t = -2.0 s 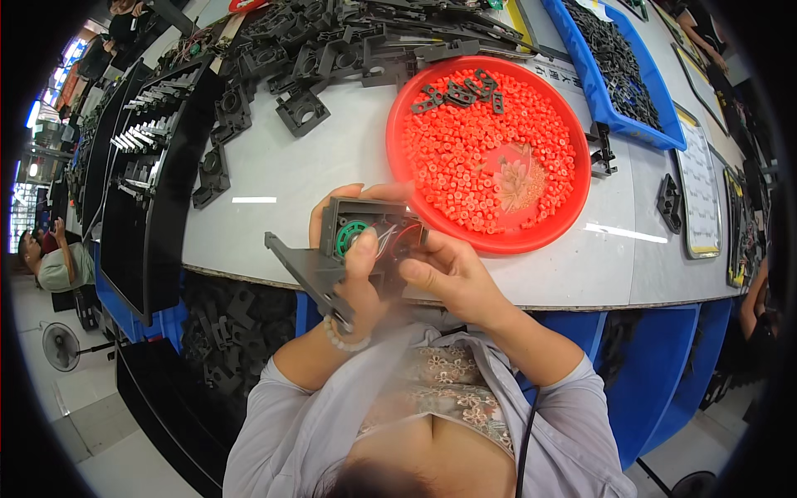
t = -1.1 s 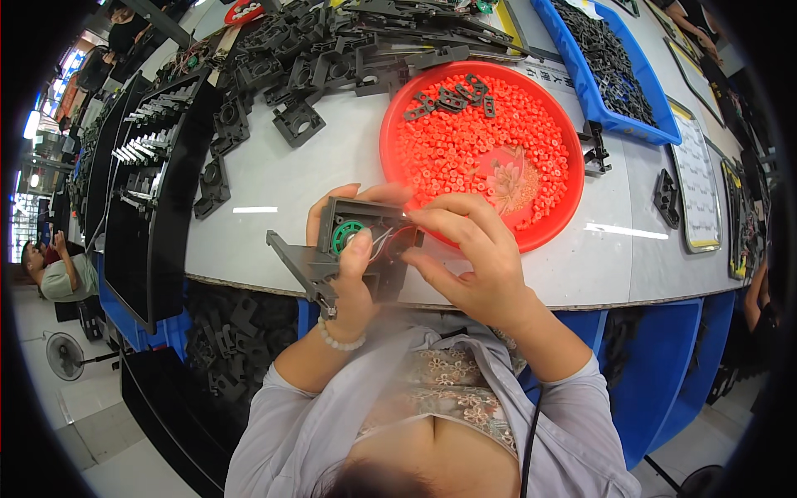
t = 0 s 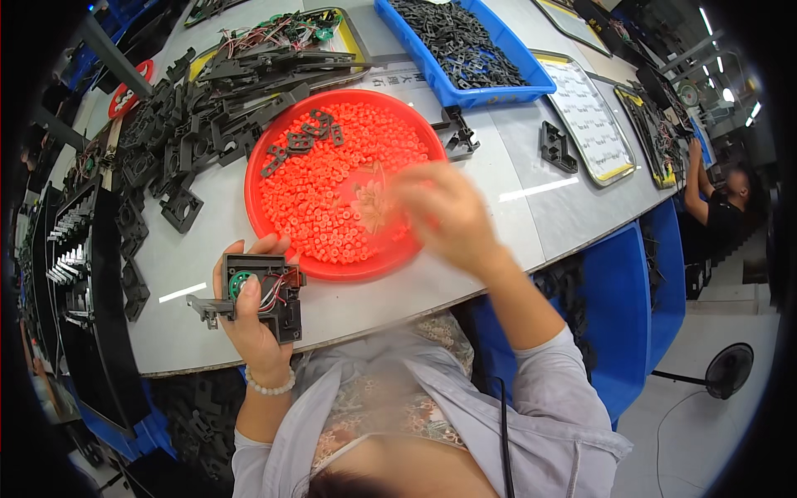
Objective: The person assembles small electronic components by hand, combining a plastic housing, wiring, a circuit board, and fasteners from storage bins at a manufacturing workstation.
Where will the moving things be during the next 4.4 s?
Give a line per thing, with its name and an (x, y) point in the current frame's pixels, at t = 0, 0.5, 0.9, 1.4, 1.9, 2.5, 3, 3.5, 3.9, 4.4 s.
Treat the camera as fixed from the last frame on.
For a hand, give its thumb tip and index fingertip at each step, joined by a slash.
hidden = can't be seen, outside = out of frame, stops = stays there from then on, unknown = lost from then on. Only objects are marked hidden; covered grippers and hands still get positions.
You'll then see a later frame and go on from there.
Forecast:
dark grey housing assembly with green speaker and long plate: (263, 296) (274, 299) (278, 303) (270, 305) (251, 314) (244, 315) (245, 316) (254, 310) (254, 308) (242, 315)
grey L-shaped housing cover: (457, 132) (504, 149) (484, 185) (495, 174) (307, 304) (285, 313) (263, 307) (267, 305) (267, 304) (259, 306)
left hand: (250, 278)/(242, 239) (259, 280)/(257, 239) (263, 282)/(262, 241) (269, 285)/(268, 246) (217, 351)/(269, 246) (245, 359)/(274, 249) (204, 348)/(255, 247) (195, 334)/(254, 257) (193, 328)/(255, 258) (216, 321)/(231, 239)
right hand: (408, 208)/(396, 194) (521, 148)/(519, 151) (495, 168)/(503, 155) (493, 183)/(503, 143) (335, 328)/(300, 255) (315, 329)/(270, 269) (313, 357)/(287, 260) (305, 361)/(285, 269) (304, 360)/(286, 266) (297, 344)/(292, 252)

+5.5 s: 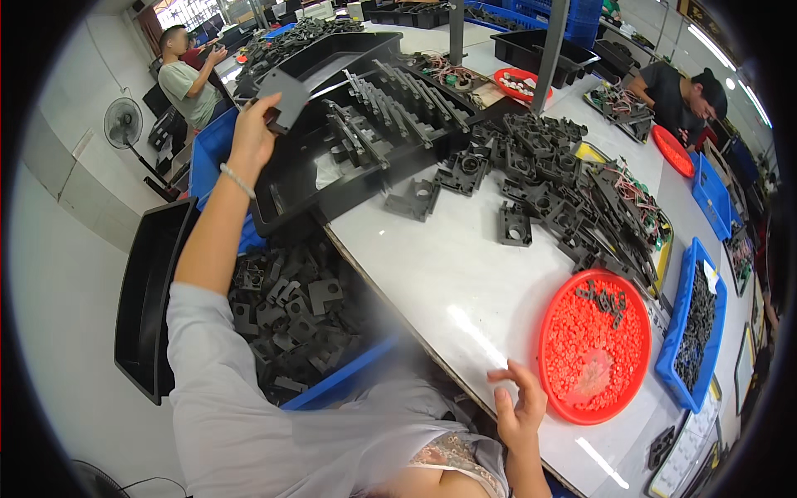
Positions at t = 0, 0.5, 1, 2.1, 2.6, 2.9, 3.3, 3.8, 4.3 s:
dark grey housing assembly with green speaker and long plate: (281, 105) (301, 117) (322, 116) (333, 117) (346, 119) stops
dark grey housing with round hole: (415, 199) (415, 199) (415, 199) (415, 199) (415, 199) (421, 195) (498, 290) stops
long grey plate with wired circuit board and speaker: hidden hidden hidden hidden hidden hidden (630, 222) (608, 200) (600, 193)
left hand: (276, 95)/(276, 90) (314, 118)/(314, 114) (324, 121)/(329, 110) (337, 129)/(343, 116) (365, 194)/(385, 156) (425, 238)/(424, 198) (482, 331)/(497, 291) (499, 329)/(497, 269) (502, 310)/(498, 274)
right hand: (495, 391)/(510, 361) (488, 393)/(489, 381) (493, 393)/(493, 382) (491, 389)/(490, 381) (484, 388)/(483, 379) (552, 389)/(554, 379) (659, 267)/(662, 260) (600, 210)/(611, 191) (588, 171)/(589, 165)

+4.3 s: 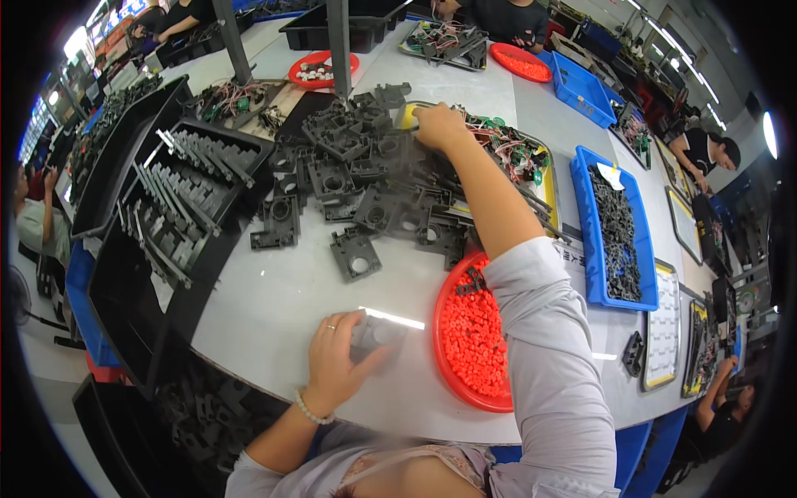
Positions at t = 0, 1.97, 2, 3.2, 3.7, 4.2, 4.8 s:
dark grey housing with round hole: (374, 336) (383, 331) (386, 332) (420, 385) (418, 390) (429, 388) (435, 397)
long grey plate with wired circuit board and speaker: (446, 147) (604, 350) (595, 363) (456, 381) (438, 395) (433, 400) (438, 411)
left hand: (386, 348)/(362, 314) (383, 358)/(354, 318) (384, 354)/(357, 315) (423, 408)/(429, 362) (442, 423)/(421, 347) (455, 428)/(441, 363) (457, 432)/(450, 378)
right hand: (422, 130)/(421, 123) (636, 357)/(634, 326) (630, 380)/(628, 351) (483, 397)/(481, 373) (479, 417)/(478, 401) (478, 429)/(477, 412) (472, 429)/(474, 414)

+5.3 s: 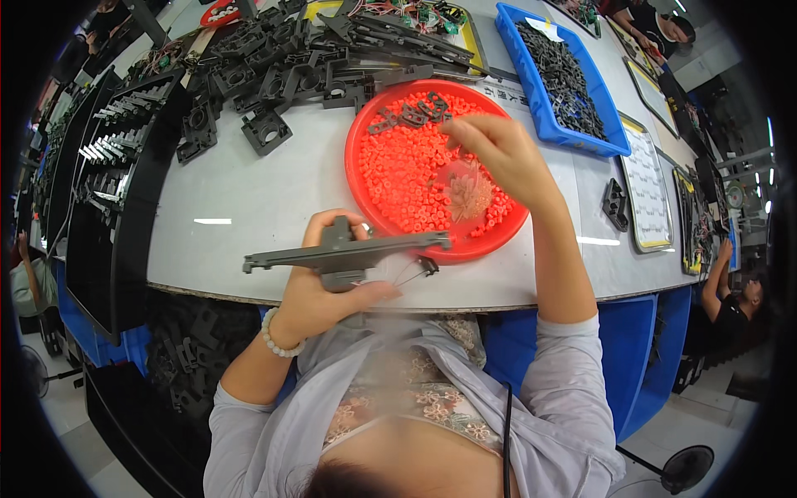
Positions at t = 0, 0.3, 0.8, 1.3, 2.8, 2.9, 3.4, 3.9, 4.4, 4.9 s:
dark grey housing with round hole: (340, 254) (328, 260) (335, 266) (334, 266) (336, 267) (335, 267) (335, 268) (326, 265) (317, 261) (316, 242)
long grey plate with wired circuit board and speaker: (346, 253) (326, 263) (338, 275) (337, 275) (342, 277) (341, 277) (341, 278) (326, 268) (310, 256) (283, 247)
small black button holder: (441, 116) (450, 116) (462, 185) (461, 189) (459, 186) (455, 189) (457, 186) (463, 185) (467, 183) (383, 246)
small red button: hidden hidden hidden hidden hidden hidden hidden (461, 185) (432, 208) (386, 247)
left hand: (390, 297)/(361, 225) (371, 281)/(340, 226) (372, 285)/(344, 230) stops
right hand: (455, 134)/(443, 137) (447, 124)/(450, 112) (463, 192)/(455, 179) (478, 184)/(470, 174) (449, 188)/(444, 180) (464, 178)/(463, 168) (474, 188)/(472, 186) (478, 194)/(468, 176) (478, 194)/(469, 176) (417, 264)/(402, 249)

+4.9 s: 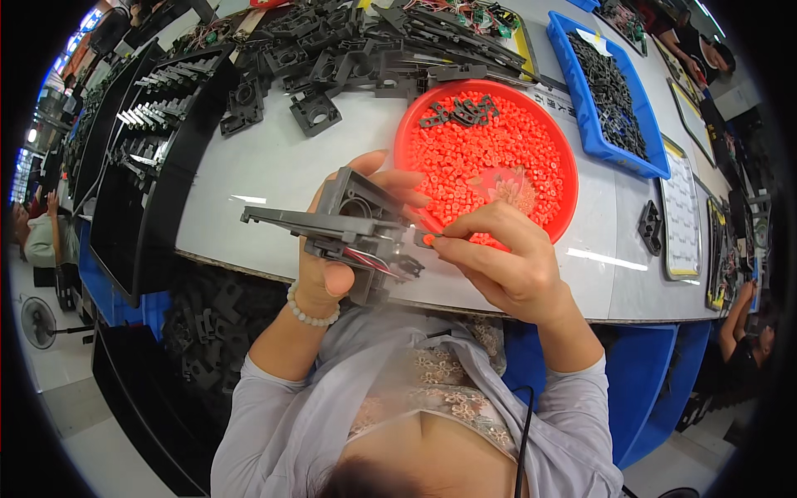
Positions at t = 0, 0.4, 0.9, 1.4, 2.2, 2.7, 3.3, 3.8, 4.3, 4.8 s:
dark grey housing with round hole: (361, 224) (384, 224) (377, 222) (367, 222) (352, 220) (362, 227) (373, 227) (372, 230) (369, 239) (369, 238)
long grey plate with wired circuit board and speaker: (326, 225) (381, 243) (367, 236) (311, 176) (303, 221) (315, 229) (339, 243) (336, 250) (323, 260) (317, 259)
small black button holder: (426, 238) (423, 229) (419, 229) (413, 230) (396, 223) hidden hidden hidden hidden hidden
small red button: (428, 239) (423, 237) (416, 234) (408, 230) (391, 223) hidden hidden hidden hidden hidden
small red button: hidden hidden hidden (419, 232) (401, 225) hidden hidden hidden hidden hidden
left hand: (337, 299)/(377, 149) (395, 307)/(405, 160) (384, 298)/(394, 172) (325, 242)/(381, 134) (369, 225)/(357, 145) (379, 230)/(375, 158) (383, 265)/(383, 159) (383, 266)/(384, 163) (375, 276)/(377, 167) (368, 281)/(374, 170)
right hand: (457, 260)/(445, 243) (439, 266)/(435, 251) (430, 264)/(417, 244) (415, 287)/(410, 218) (417, 273)/(422, 243) (434, 260)/(437, 230) (423, 247)/(428, 227) (423, 256)/(426, 228) (420, 256)/(425, 229) (417, 253)/(419, 227)

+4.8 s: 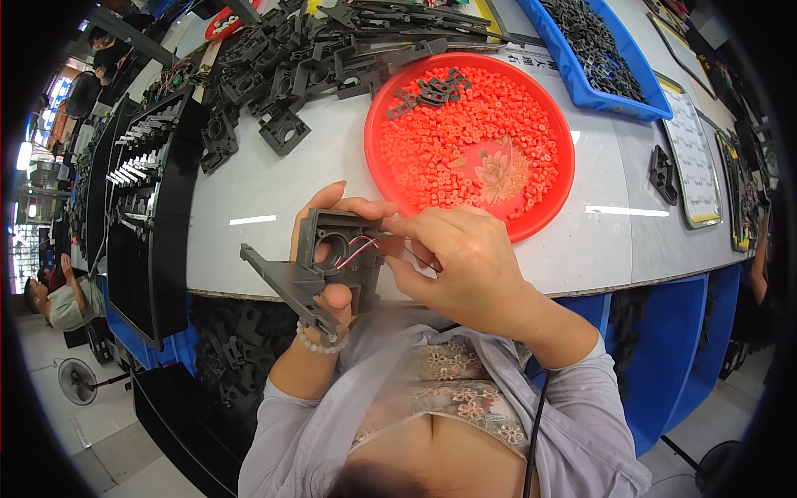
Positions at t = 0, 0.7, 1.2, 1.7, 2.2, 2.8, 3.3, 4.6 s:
dark grey housing with round hole: (340, 255) (339, 261) (342, 256) (336, 248) (330, 239) (347, 249) (357, 252) (345, 245)
long grey plate with wired circuit board and speaker: (293, 288) (298, 300) (301, 290) (291, 267) (281, 245) (310, 234) (316, 228) (290, 264)
right hand: (403, 256)/(396, 230) (394, 260)/(395, 216) (407, 256)/(404, 226) (434, 254)/(415, 210) (455, 281)/(436, 264) (369, 263)/(353, 234) (378, 243)/(363, 226) (389, 263)/(399, 275)

